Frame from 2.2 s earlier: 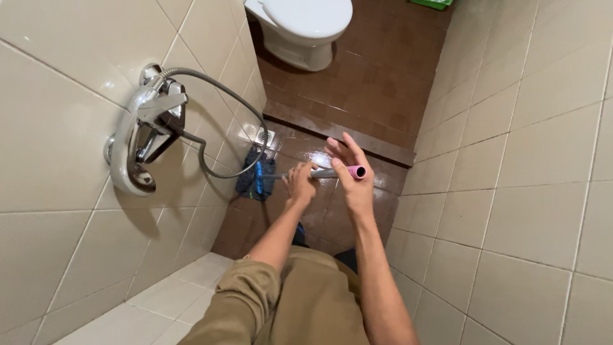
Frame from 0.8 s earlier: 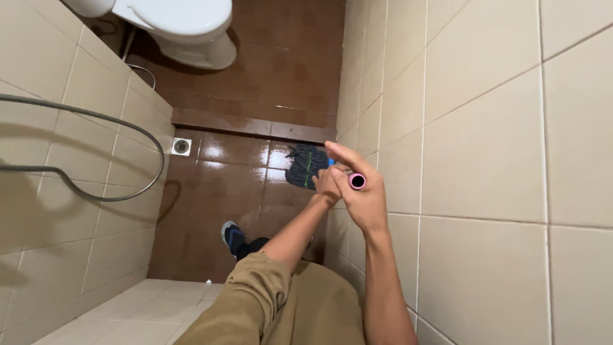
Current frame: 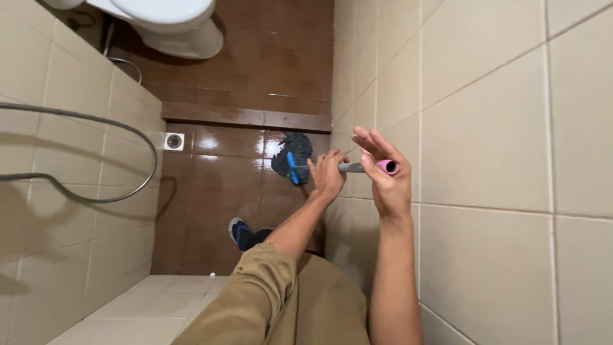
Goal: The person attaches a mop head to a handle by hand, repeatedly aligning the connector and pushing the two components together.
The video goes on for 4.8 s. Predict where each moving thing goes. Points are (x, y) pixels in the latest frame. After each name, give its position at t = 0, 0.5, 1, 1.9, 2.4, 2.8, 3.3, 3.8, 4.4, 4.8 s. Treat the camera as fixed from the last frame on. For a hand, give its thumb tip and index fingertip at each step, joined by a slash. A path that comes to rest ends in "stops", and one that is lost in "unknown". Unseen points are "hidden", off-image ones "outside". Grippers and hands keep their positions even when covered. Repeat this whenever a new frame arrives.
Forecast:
string mop with blue clamp and grey handle: (293, 168) (219, 186) (140, 208) (126, 222) (193, 197) (270, 189) (317, 191) (302, 190) (227, 192) (153, 197)
left hand: (339, 171)/(347, 163) (280, 176)/(290, 166) (226, 184)/(225, 171) (217, 185)/(215, 172) (266, 177)/(267, 165) (319, 172)/(323, 162) (359, 183)/(354, 175) (337, 180)/(337, 165) (277, 175)/(282, 162) (224, 173)/(228, 163)
right hand: (363, 158)/(371, 130) (290, 161)/(299, 122) (200, 165)/(206, 125) (198, 168)/(195, 129) (252, 162)/(254, 126) (320, 157)/(325, 119) (354, 167)/(360, 139) (333, 168)/(332, 142) (254, 156)/(254, 128) (195, 152)/(195, 123)

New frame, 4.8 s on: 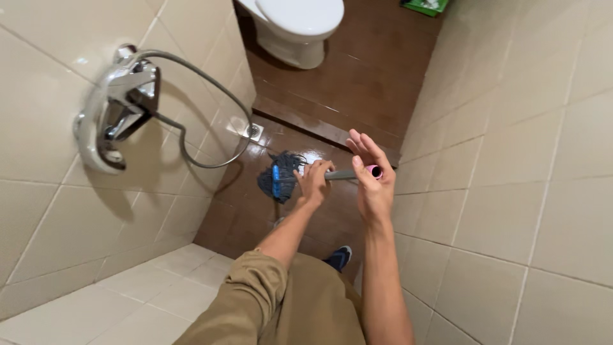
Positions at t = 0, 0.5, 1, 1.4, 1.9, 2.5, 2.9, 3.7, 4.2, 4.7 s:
string mop with blue clamp and grey handle: (277, 180) (225, 176) (242, 183) (301, 186) (384, 208) (431, 230) (407, 216) (320, 185) (253, 176) (224, 176)
left hand: (326, 179)/(333, 171) (285, 174)/(291, 167) (311, 180)/(309, 170) (354, 186)/(353, 172) (412, 204)/(418, 195) (443, 233)/(454, 224) (425, 225)/(439, 218) (359, 188)/(371, 182) (312, 180)/(318, 172) (283, 175)/(285, 168)
right hand: (355, 160)/(363, 135) (306, 156)/(315, 130) (335, 165)/(346, 135) (390, 177)/(407, 141) (477, 202)/(504, 170) (509, 231)/(538, 203) (501, 224)/(524, 196) (412, 178)/(428, 150) (345, 161)/(360, 132) (295, 153)/(305, 125)

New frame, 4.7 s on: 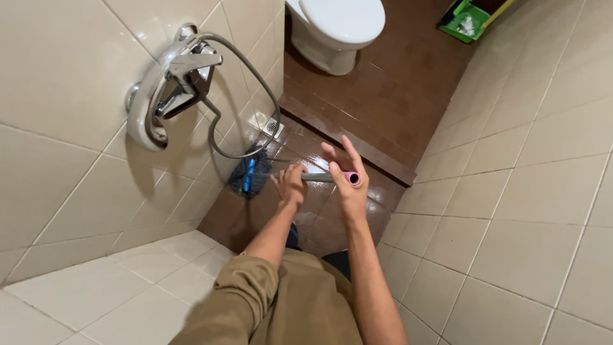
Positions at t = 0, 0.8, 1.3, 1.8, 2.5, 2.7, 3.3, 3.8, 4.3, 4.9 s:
string mop with blue clamp and grey handle: (250, 174) (297, 193) (371, 208) (431, 238) (439, 246) (434, 242) (371, 206) (302, 176) (250, 165) (251, 168)
left hand: (304, 180)/(306, 174) (350, 191)/(351, 181) (402, 203)/(406, 190) (443, 240)/(458, 224) (444, 253)/(459, 241) (443, 249)/(459, 240) (406, 223)/(417, 213) (352, 190)/(360, 182) (309, 178)/(316, 169) (309, 175)/(313, 167)
right hand: (331, 164)/(344, 138) (392, 183)/(417, 148) (464, 209)/(498, 169) (528, 249)/(568, 217) (516, 266)/(538, 237) (519, 264)/(544, 234) (477, 226)/(501, 199) (406, 178)/(425, 148) (348, 161)/(361, 130) (342, 157)/(353, 132)

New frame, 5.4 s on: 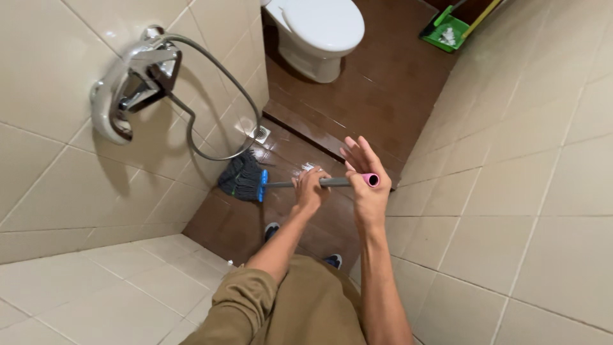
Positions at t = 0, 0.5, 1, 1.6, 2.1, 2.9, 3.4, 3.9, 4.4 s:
string mop with blue clamp and grey handle: (262, 185) (332, 197) (405, 227) (414, 232) (375, 219) (279, 179) (219, 170) (210, 174) (229, 182)
left hand: (327, 182)/(331, 180) (372, 200)/(375, 190) (432, 235)/(424, 231) (436, 248)/(430, 245) (401, 229)/(417, 222) (335, 187)/(342, 181) (289, 175)/(296, 170) (279, 178)/(285, 173) (305, 184)/(306, 171)
right hand: (351, 174)/(362, 137) (404, 200)/(411, 162) (463, 246)/(475, 208) (459, 253)/(465, 228) (446, 230)/(459, 207) (363, 169)/(375, 147) (307, 159)/(321, 132) (290, 162)/(298, 135) (333, 167)/(342, 139)

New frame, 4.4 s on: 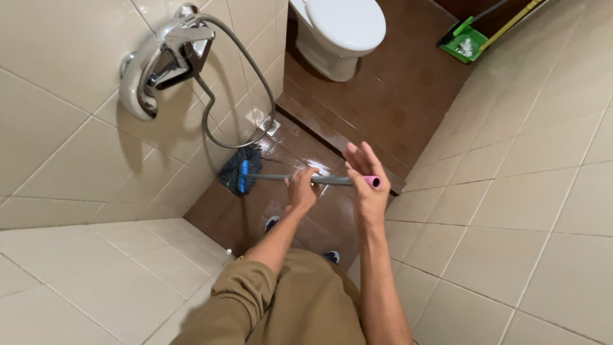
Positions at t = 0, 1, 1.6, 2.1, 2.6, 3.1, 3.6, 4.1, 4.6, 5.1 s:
string mop with blue clamp and grey handle: (243, 175) (373, 212) (411, 232) (397, 225) (358, 198) (294, 170) (242, 157) (231, 158) (255, 166) (304, 178)
left hand: (315, 183)/(318, 171) (409, 220)/(415, 198) (427, 252)/(432, 236) (422, 238)/(435, 231) (391, 214)/(404, 209) (346, 185)/(356, 179) (303, 165)/(310, 160) (294, 165)/(298, 162) (319, 175)/(321, 167) (361, 190)/(367, 179)
right hand: (353, 170)/(364, 143) (469, 227)/(490, 189) (471, 247)/(484, 224) (480, 236)/(501, 214) (448, 199)/(468, 179) (388, 161)/(406, 140) (324, 135)/(340, 111) (309, 141)/(325, 115) (349, 153)/(363, 125) (413, 175)/(429, 143)

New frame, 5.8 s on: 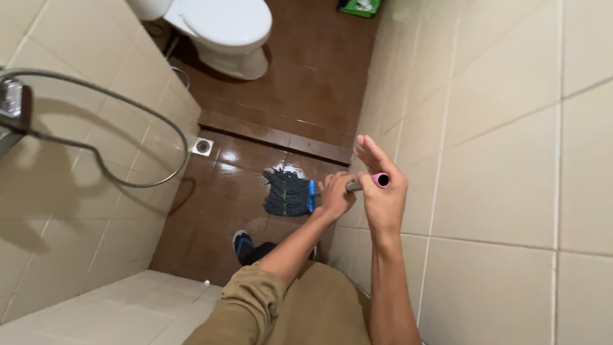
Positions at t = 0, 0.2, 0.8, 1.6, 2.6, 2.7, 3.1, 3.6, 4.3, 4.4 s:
string mop with blue clamp and grey handle: (312, 196) (331, 203) (328, 209) (239, 190) (131, 194) (130, 196) (137, 195) (188, 191) (285, 187) (298, 188)
left hand: (351, 191)/(356, 181) (369, 204)/(372, 189) (359, 213)/(366, 195) (294, 192)/(303, 180) (218, 187)/(220, 177) (217, 185)/(219, 177) (231, 184)/(232, 177) (268, 178)/(269, 170) (337, 177)/(344, 171) (348, 183)/(354, 173)
right hand: (363, 173)/(366, 136) (377, 186)/(384, 151) (369, 187)/(375, 165) (296, 163)/(311, 134) (193, 156)/(208, 125) (193, 157)/(207, 125) (213, 163)/(224, 134) (256, 154)/(266, 122) (346, 156)/(364, 116) (362, 160)/(380, 122)

